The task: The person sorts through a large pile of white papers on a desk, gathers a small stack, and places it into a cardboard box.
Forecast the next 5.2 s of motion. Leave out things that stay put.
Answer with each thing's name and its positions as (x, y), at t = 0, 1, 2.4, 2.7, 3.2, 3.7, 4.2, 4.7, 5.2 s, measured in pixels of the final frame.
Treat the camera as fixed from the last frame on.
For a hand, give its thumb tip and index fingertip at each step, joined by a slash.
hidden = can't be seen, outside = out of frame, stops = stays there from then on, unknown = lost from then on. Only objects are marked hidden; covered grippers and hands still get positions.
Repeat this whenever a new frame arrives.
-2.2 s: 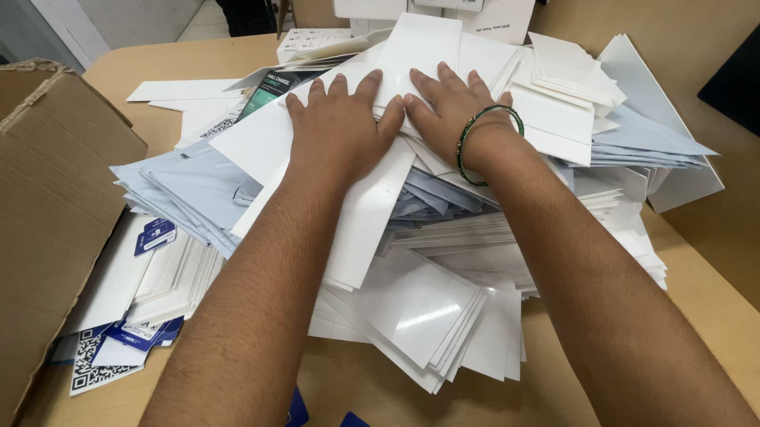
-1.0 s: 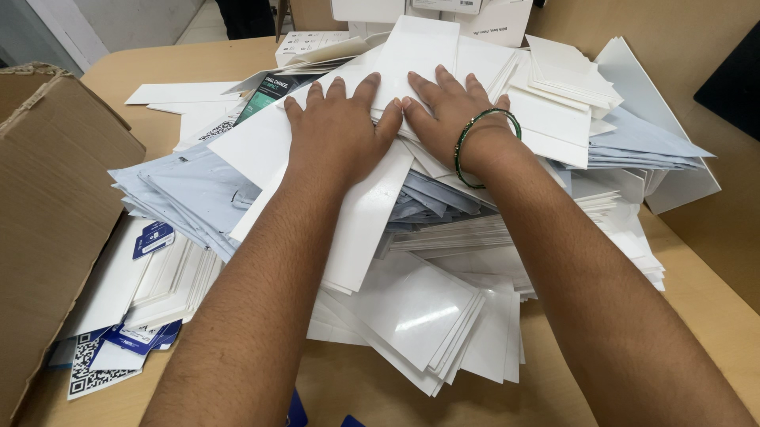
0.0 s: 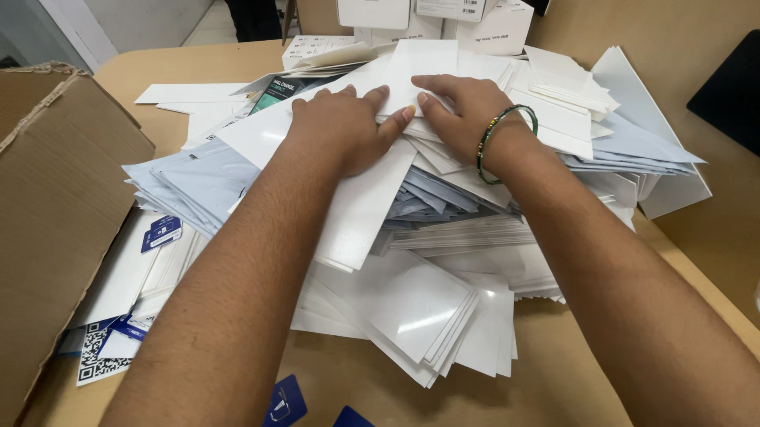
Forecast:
stack of long white papers: (422, 71) (442, 107) (469, 92) (546, 119) (557, 158) (544, 158) (544, 143) (605, 142) (603, 141)
left hand: (411, 115)/(381, 89) (375, 137)/(393, 119) (420, 121)/(436, 99) (517, 175)/(560, 126) (428, 180)/(455, 111) (343, 87)/(367, 65) (524, 198)/(554, 159) (477, 102)/(427, 98) (495, 144)/(463, 114)
right hand: (424, 101)/(416, 82) (502, 174)/(505, 125) (530, 160)/(531, 110) (644, 122)/(571, 94) (585, 151)/(562, 133) (566, 148)/(542, 136) (607, 130)/(554, 119) (654, 134)/(616, 115) (646, 135)/(613, 120)

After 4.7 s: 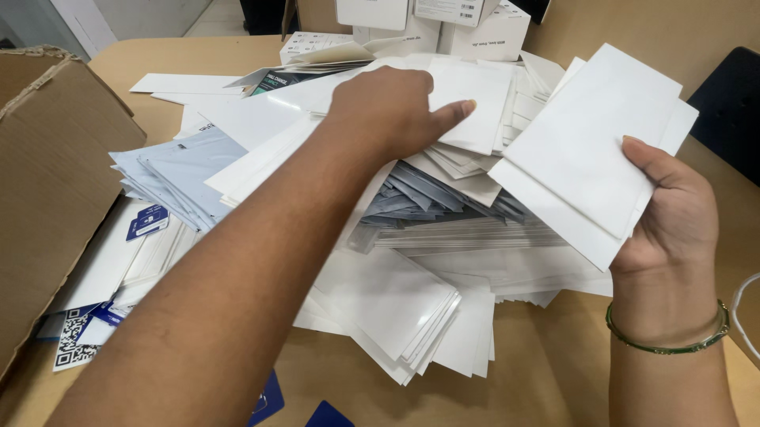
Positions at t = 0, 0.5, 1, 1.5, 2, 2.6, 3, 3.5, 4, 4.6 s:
stack of long white papers: (594, 152) (592, 151) (574, 158) (556, 160) (545, 165) (538, 158) (541, 173) (541, 175) (540, 175) (550, 164)
left hand: (469, 106)/(422, 99) (486, 148)/(457, 117) (434, 149)/(400, 102) (418, 158)/(370, 69) (377, 96)/(336, 87) (477, 112)/(455, 107) (503, 122)/(464, 136) (416, 176)/(420, 118) (400, 112)/(439, 75) (491, 214)/(529, 185)
right hand: (640, 146)/(606, 126) (632, 146)/(603, 130) (611, 150)/(585, 137) (585, 155)/(564, 145) (572, 156)/(552, 145) (583, 153)/(553, 135) (570, 158)/(549, 140) (572, 159)/(546, 148) (569, 159)/(545, 144) (629, 132)/(569, 112)

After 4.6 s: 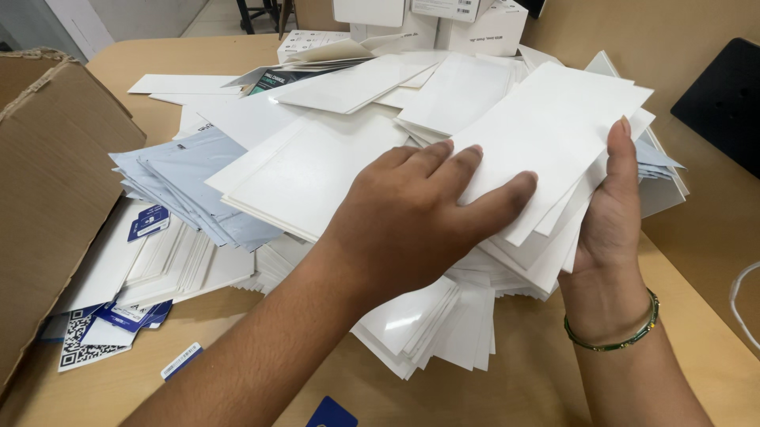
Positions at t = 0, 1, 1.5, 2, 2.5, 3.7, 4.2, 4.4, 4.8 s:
stack of long white papers: (546, 154) (518, 232) (418, 259) (409, 271) (417, 273) (489, 220) (490, 178) (489, 176) (483, 176)
left hand: (487, 205)/(524, 175) (409, 291)/(387, 265) (320, 258)/(307, 242) (314, 258)/(302, 227) (335, 290)/(334, 269) outside/(440, 353) (301, 141)/(290, 105) (307, 121)/(316, 97) (339, 62)/(353, 55)
right hand: (625, 121)/(565, 102) (538, 262)/(505, 243) (580, 233)/(542, 212) (541, 243)/(515, 242) (528, 255)/(518, 245) (520, 258)/(520, 194) (528, 161)/(507, 139) (530, 157)/(513, 138) (515, 154)/(502, 132)

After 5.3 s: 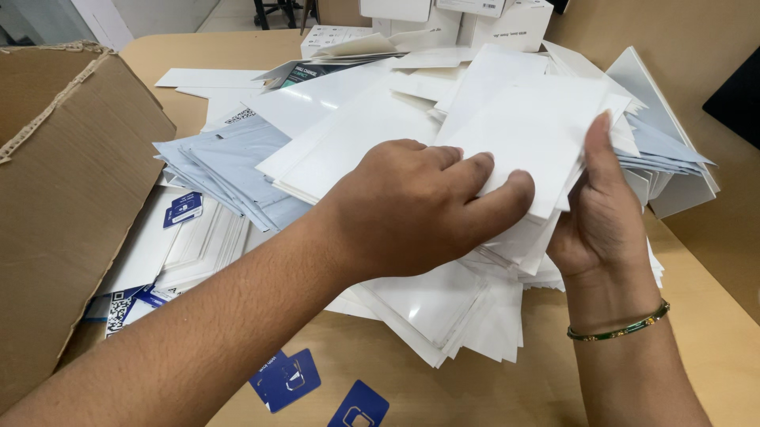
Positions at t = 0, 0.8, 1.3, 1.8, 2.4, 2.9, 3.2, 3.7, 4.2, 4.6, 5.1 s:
stack of long white papers: (522, 154) (544, 177) (573, 156) (601, 166) (463, 112) outside outside outside outside outside outside
open brown cardboard box: (69, 190) (69, 190) (69, 190) (69, 190) (69, 190) (69, 190) outside outside outside outside (50, 206)
left hand: (496, 203)/(516, 181) (530, 156)/(501, 83) (559, 300)/(536, 128) (531, 296)/(535, 120) (384, 251)/(349, 33) outside outside outside outside outside outside
right hand: (608, 120)/(549, 110) (567, 145)/(544, 134) (597, 137)/(562, 126) (707, 120)/(630, 94) (449, 163)/(457, 70) outside outside outside outside outside outside

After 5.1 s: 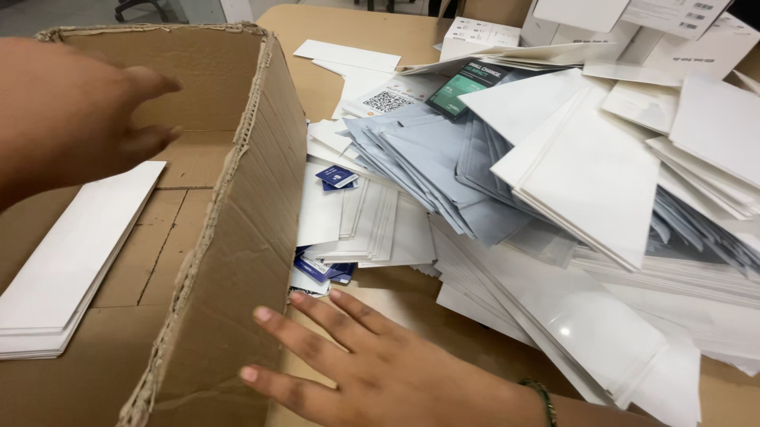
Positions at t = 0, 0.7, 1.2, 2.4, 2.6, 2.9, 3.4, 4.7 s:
stack of long white papers: (584, 164) (601, 171) (569, 145) outside outside outside outside (748, 207)
left hand: (170, 141)/(164, 85) (546, 220)/(625, 198) (480, 154)/(566, 146) (704, 144)/(657, 129) (744, 143)/(701, 131) outside/(715, 142) (659, 203)/(638, 135) (698, 138)/(638, 58)
right hand: (304, 420)/(246, 364) (709, 256)/(694, 250) (717, 187)/(626, 184) outside outside outside outside outside

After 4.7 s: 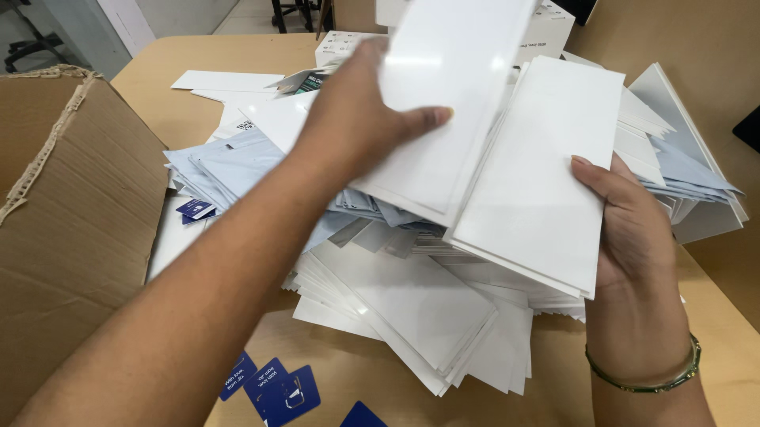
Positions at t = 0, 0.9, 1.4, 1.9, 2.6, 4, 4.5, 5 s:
stack of long white papers: (540, 172) (524, 86) (507, 77) (547, 193) (535, 186) (532, 173) (540, 168) (469, 237)
left hand: (443, 118)/(388, 50) (493, 106)/(456, 69) (493, 112)/(421, 4) (468, 132)/(425, 87) (397, 149)/(341, 109) (456, 182)/(437, 156) (395, 218)/(408, 209) (349, 276)/(343, 243)
right hand: (577, 164)/(566, 131) (562, 58)/outside (540, 54)/(543, 11) (623, 160)/(524, 110) (573, 147)/(524, 126) (530, 176)/(501, 164) (518, 198)/(504, 191) (625, 210)/(603, 179)

